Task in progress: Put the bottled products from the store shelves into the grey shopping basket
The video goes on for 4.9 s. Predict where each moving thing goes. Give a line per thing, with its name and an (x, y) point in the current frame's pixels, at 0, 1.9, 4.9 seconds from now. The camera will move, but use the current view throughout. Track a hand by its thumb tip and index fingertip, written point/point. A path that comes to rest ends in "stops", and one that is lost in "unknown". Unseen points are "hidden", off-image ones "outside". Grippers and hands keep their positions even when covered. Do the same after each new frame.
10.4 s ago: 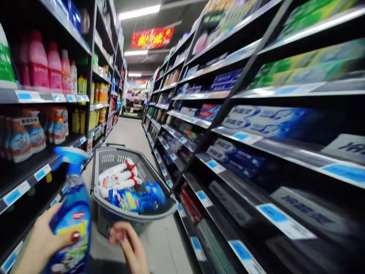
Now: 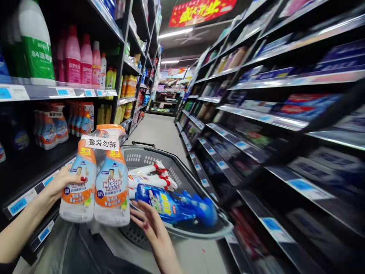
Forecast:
orange and blue spray twin pack: (97, 179) (121, 219) (128, 238)
left hand: (85, 179)/(86, 170) (87, 232)/(91, 209) (75, 237)/(81, 222)
right hand: (145, 224)/(139, 209) outside/(146, 227) (155, 270)/(150, 247)

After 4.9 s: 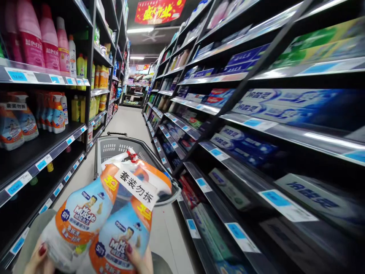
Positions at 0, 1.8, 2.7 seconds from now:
orange and blue spray twin pack: (106, 221) (122, 157) (122, 157)
orange and blue spray twin pack: (18, 121) (17, 119) (67, 137)
left hand: (50, 238)/(58, 220) (17, 131)/(8, 131) (56, 160)/(50, 151)

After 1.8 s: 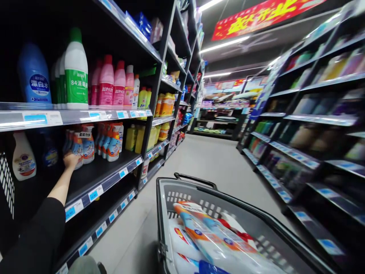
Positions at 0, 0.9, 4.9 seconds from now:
orange and blue spray twin pack: (82, 145) (165, 234) (230, 233)
left hand: (79, 153)/(73, 152) (116, 219)/(108, 198) (201, 219)/(198, 212)

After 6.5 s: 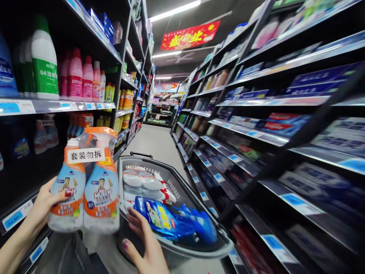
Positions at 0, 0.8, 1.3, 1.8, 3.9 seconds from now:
orange and blue spray twin pack: (86, 185) (117, 233) (127, 214) (106, 221) (131, 243)
left hand: (71, 192)/(69, 180) (91, 230)/(92, 204) (73, 223)/(79, 218) (69, 252)/(81, 226) unknown

